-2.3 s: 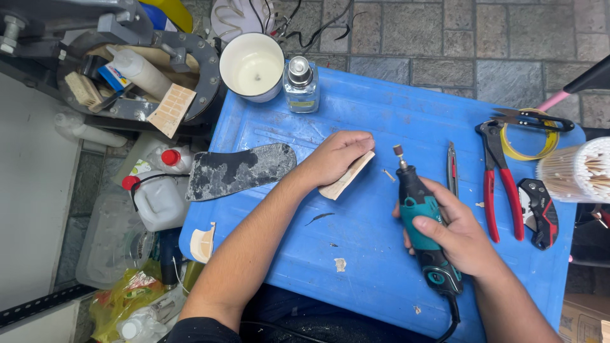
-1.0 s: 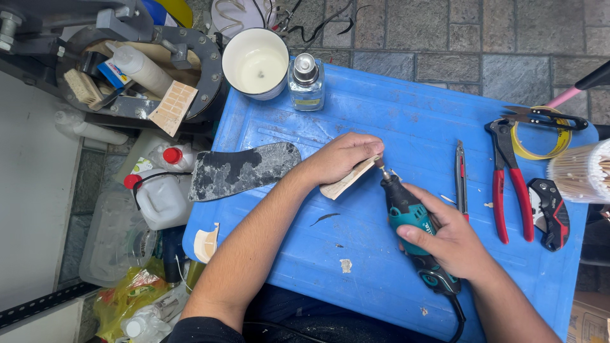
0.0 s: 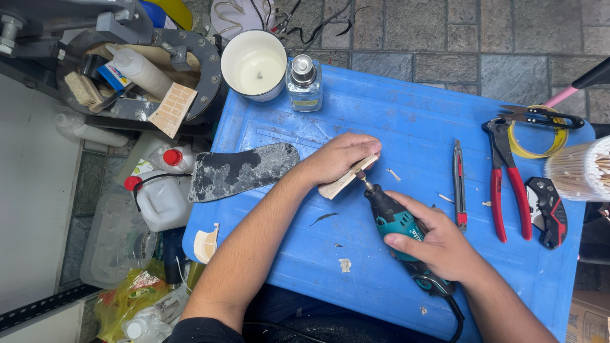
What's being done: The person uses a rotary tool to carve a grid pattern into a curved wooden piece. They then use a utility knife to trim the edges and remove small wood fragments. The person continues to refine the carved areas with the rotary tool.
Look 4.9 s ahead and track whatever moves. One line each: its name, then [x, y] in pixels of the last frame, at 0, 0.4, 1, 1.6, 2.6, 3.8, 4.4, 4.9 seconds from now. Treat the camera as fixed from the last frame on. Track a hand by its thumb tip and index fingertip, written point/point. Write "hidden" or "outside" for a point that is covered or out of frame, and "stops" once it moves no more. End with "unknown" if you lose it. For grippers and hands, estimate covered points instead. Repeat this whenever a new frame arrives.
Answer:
teal and black rotary tool: [400, 233] [400, 234] [396, 238] [391, 242] [395, 241] [391, 242] [411, 226] [407, 226]
right hand: [390, 240]/[383, 197] [388, 243]/[381, 198] [385, 246]/[377, 201] [381, 254]/[373, 208] [383, 250]/[376, 204] [381, 252]/[373, 208] [397, 232]/[396, 188] [396, 232]/[393, 189]

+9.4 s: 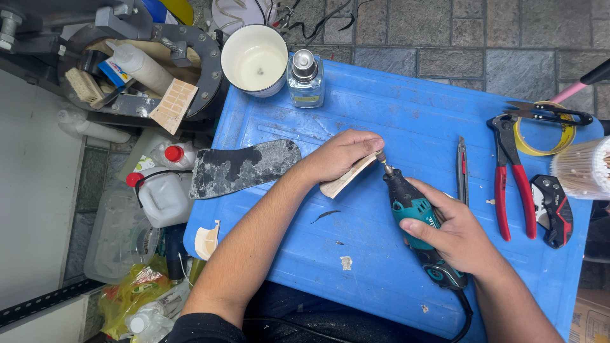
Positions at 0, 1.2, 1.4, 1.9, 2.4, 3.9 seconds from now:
teal and black rotary tool: [416, 221] [404, 230] [404, 230] [399, 236] [394, 238] [392, 243]
right hand: [403, 225]/[402, 183] [390, 236]/[388, 193] [392, 238]/[388, 195] [386, 245]/[380, 200] [383, 251]/[375, 205] [379, 257]/[371, 211]

